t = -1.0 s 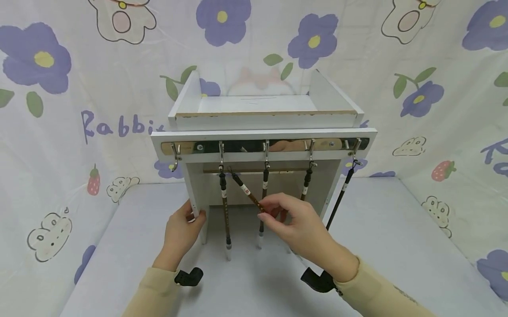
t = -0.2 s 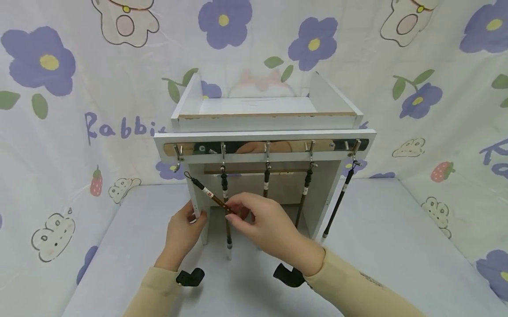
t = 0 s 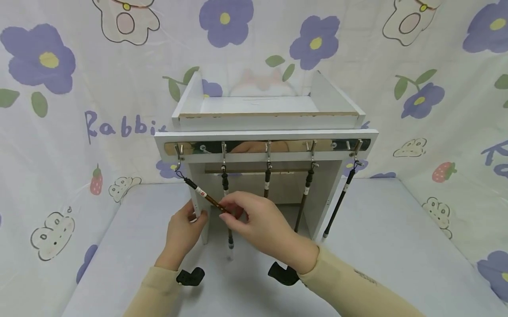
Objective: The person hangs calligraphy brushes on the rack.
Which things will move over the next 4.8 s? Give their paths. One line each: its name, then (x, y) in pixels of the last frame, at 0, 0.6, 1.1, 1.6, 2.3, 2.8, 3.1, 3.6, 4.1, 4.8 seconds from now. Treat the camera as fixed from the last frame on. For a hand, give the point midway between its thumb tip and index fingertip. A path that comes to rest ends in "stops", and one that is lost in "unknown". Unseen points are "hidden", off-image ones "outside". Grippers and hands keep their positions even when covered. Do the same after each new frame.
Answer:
reddish-brown calligraphy brush: (219, 207) (214, 203) (211, 205) (212, 210) (212, 214) (212, 215) (212, 215) (212, 215) (216, 213) (198, 210)
right hand: (229, 207) (224, 204) (220, 205) (218, 207) (216, 208) (214, 208) (216, 208) (216, 208) (219, 207) (207, 205)

